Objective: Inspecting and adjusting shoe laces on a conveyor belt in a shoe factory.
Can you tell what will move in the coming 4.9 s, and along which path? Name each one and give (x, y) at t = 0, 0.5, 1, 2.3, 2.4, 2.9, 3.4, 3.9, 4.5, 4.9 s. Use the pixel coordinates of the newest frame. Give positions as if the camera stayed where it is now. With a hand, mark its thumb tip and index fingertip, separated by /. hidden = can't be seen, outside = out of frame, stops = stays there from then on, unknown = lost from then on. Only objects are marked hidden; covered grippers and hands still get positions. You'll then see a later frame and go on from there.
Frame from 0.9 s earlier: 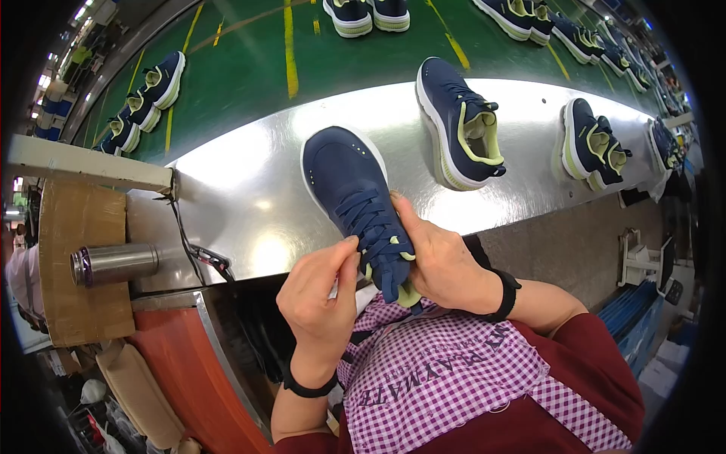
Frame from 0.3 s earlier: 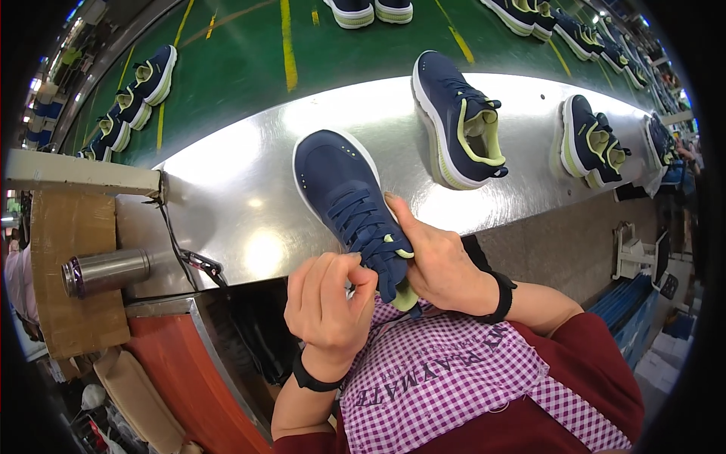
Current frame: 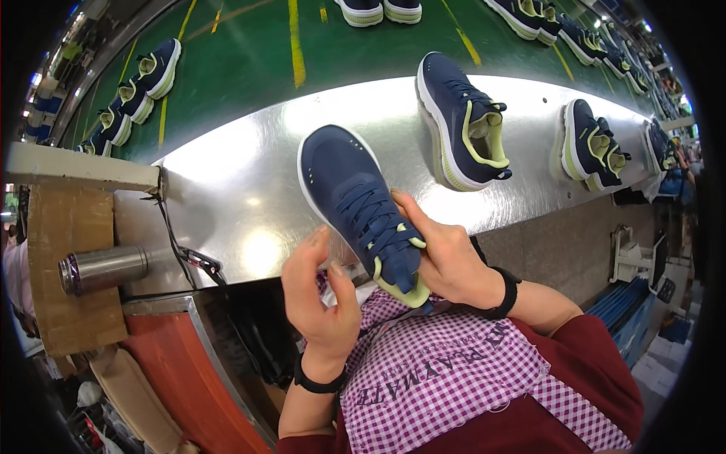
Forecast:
navy sneaker with lime lining: (361, 213) (365, 207) (355, 219) (357, 234) (356, 236) (355, 236) (355, 233) (355, 232) (366, 242) (352, 245)
left hand: (329, 265)/(317, 233) (359, 265)/(353, 244) (354, 275)/(350, 249) (374, 274)/(321, 224) (372, 276)/(315, 225) (377, 265)/(318, 225) (377, 268)/(325, 223) (382, 270)/(312, 226) (354, 274)/(341, 250) (350, 281)/(336, 258)
right hand: (409, 248)/(396, 190) (407, 247)/(400, 185) (405, 253)/(393, 197) (405, 267)/(389, 222) (413, 252)/(400, 228) (389, 235)/(392, 230) (395, 228)/(398, 221) (404, 268)/(382, 207) (414, 275)/(402, 227) (402, 281)/(387, 241)

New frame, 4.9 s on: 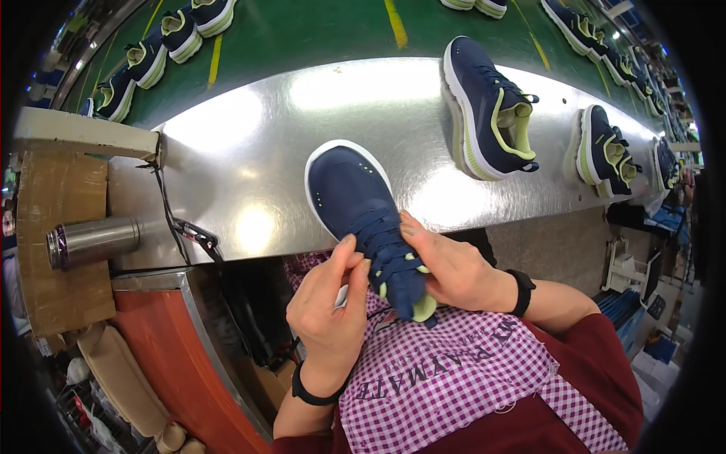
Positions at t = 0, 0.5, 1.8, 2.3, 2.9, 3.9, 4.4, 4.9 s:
navy sneaker with lime lining: (366, 225) (366, 223) (371, 221) (371, 220) (376, 216) (404, 161) (387, 99) outside
navy sneaker with lime lining: (488, 109) (488, 109) (488, 109) (488, 109) (488, 109) (456, 138) (444, 94) outside
left hand: (361, 264)/(350, 238) (337, 256)/(328, 227) (376, 272)/(343, 215) (386, 271)/(347, 218) (385, 264)/(343, 210) (412, 186)/(423, 136) (319, 186)/(289, 142) (309, 232)/(275, 207)
right hand: (414, 268)/(405, 224) (417, 257)/(407, 208) (416, 217)/(411, 208) (406, 220)/(409, 213) (433, 220)/(445, 200) (459, 229)/(440, 202) (422, 181)/(436, 139) outside

